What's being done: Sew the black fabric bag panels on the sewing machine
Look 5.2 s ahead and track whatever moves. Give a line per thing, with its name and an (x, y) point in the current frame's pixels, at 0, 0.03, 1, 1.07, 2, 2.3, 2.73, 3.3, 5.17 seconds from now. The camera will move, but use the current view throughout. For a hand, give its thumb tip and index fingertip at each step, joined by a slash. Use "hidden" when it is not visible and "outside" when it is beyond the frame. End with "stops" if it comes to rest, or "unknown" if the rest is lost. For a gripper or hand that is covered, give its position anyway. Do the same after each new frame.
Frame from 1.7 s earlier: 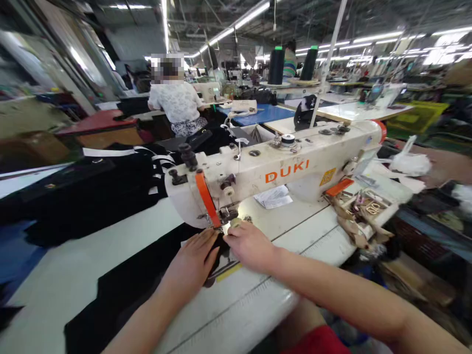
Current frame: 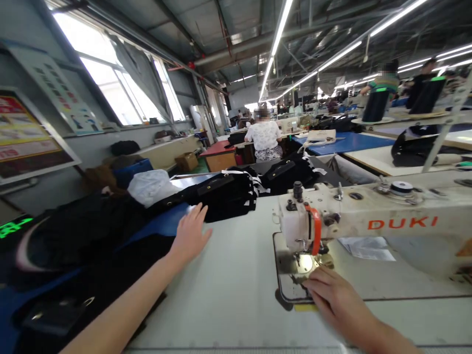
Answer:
black fabric bag panel: (77, 300) (77, 300) (84, 316) (85, 317) (236, 290) (240, 286) (238, 283) (242, 288) (241, 292)
left hand: (215, 233)/(211, 219) (208, 240)/(204, 226) unknown
right hand: (311, 287)/(302, 292) (311, 288)/(301, 293) (312, 290)/(302, 293) (311, 289)/(302, 292) (306, 306)/(297, 295) (307, 310)/(302, 304) (380, 253)/(378, 256) (367, 259)/(364, 262) (291, 267)/(295, 275)

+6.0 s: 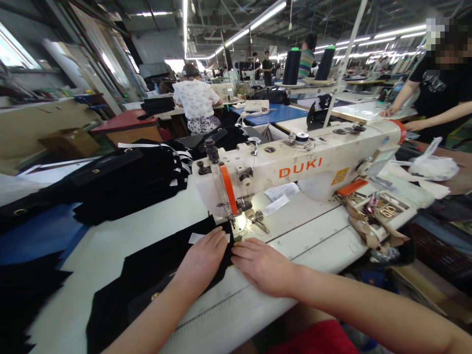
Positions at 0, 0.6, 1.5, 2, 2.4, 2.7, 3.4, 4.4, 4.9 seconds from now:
black fabric bag panel: (161, 284) (163, 281) (164, 284) (172, 270) (173, 268) (173, 269) (167, 273) (120, 202) (97, 168)
white label strip: (209, 239) (211, 240) (211, 243) (216, 232) (216, 232) (217, 232) (215, 232) hidden hidden
left hand: (217, 246)/(228, 244) (220, 247)/(230, 241) (229, 254)/(232, 240) (231, 244)/(235, 231) (232, 242)/(236, 230) (232, 243)/(236, 229) (225, 245)/(229, 232) unknown
right hand: (239, 269)/(232, 264) (239, 269)/(232, 264) (236, 245)/(236, 245) (240, 233)/(240, 235) (239, 233)/(240, 234) (239, 236)/(240, 236) (242, 237)/(241, 240) (241, 244)/(239, 250) (242, 247)/(235, 253)

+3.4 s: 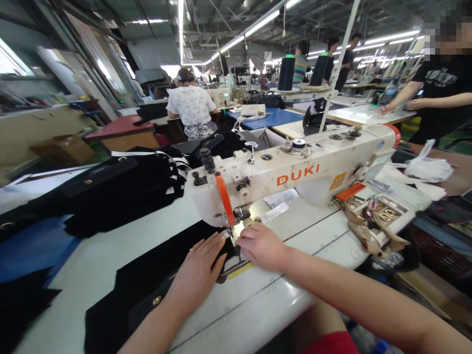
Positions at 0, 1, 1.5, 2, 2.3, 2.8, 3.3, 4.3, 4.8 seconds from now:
black fabric bag panel: (164, 287) (114, 213) (92, 178) stops
black fabric bag panel: hidden hidden hidden hidden hidden (145, 305) (155, 299) (158, 304) (154, 300)
white label strip: (275, 212) (275, 212) (275, 212) (275, 212) (275, 212) (275, 212) (273, 214) (219, 272) (208, 252)
right hand: (242, 245)/(241, 248) (241, 253)/(239, 260) (242, 257)/(235, 264) (242, 259)/(235, 265) (240, 258)/(235, 263) (293, 212)/(285, 209) (282, 212)/(284, 214) (245, 274)/(250, 279) (232, 277)/(227, 274)

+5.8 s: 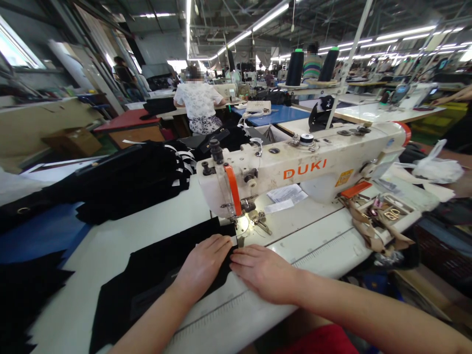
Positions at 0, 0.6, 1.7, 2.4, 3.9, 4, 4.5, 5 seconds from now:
black fabric bag panel: (166, 281) (168, 280) (177, 270) (177, 274) (144, 309) (118, 328) (112, 237) (107, 165)
white label strip: (217, 242) (217, 243) (220, 233) (219, 233) (200, 265) (181, 279) hidden hidden
left hand: (223, 249)/(233, 245) (227, 255)/(235, 245) (234, 245)/(237, 231) (233, 245)/(238, 231) (155, 346)/(161, 301) (112, 349)/(132, 312) unknown
right hand: (238, 277)/(230, 269) (241, 251)/(239, 249) (243, 235)/(243, 235) (243, 235)/(242, 235) (247, 246)/(243, 249) (246, 248)/(242, 252) (245, 245)/(243, 253) (248, 248)/(241, 255)

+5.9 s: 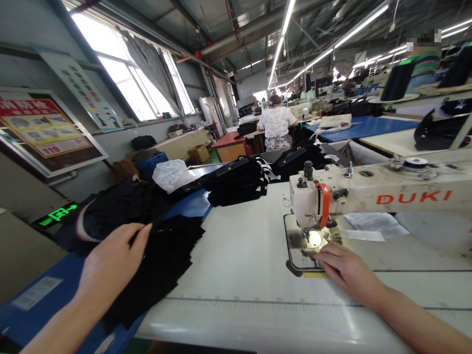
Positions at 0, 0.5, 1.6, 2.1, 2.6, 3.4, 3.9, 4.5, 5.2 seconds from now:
black fabric bag panel: (144, 256) (245, 258) (259, 254) (260, 257) (260, 257) (254, 259) stops
white label strip: (363, 235) (363, 235) (373, 229) (320, 256) (296, 263) (285, 245) (291, 244) stops
left hand: (154, 230)/(152, 236) (288, 245)/(288, 257) (284, 276)/(288, 251) (315, 265)/(307, 251) (296, 261)/(291, 252) (289, 247)/(292, 249) (300, 250)/(306, 252) (298, 251)/(305, 252) (296, 251)/(304, 250)
right hand: (323, 260)/(313, 262) (321, 256)/(317, 260) (372, 232)/(372, 236) (342, 257)/(344, 262) (306, 260)/(307, 264) (312, 275)/(304, 264) (312, 280)/(304, 269) (312, 279)/(304, 269) (312, 257)/(311, 255)

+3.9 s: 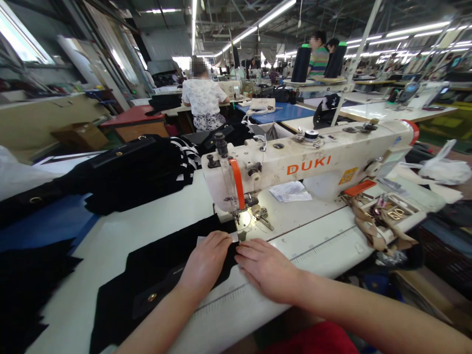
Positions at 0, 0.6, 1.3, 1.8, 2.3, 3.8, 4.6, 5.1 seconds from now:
black fabric bag panel: (164, 282) (164, 281) (166, 282) (167, 279) (177, 262) (172, 265) (5, 229) (105, 161)
white label strip: (218, 239) (217, 240) (218, 240) (219, 239) (222, 225) (217, 227) hidden hidden
left hand: (227, 243)/(235, 242) (225, 245)/(234, 242) (224, 246)/(234, 240) (232, 256)/(237, 237) (235, 241)/(239, 226) (230, 243)/(234, 227) (24, 227)/(33, 220) (122, 185)/(118, 174)
right hand: (240, 270)/(233, 262) (240, 269)/(233, 262) (241, 244)/(241, 242) (243, 241)/(242, 240) (245, 229)/(246, 230) (249, 229)/(247, 230) (249, 234)/(243, 238) (251, 233)/(243, 239)

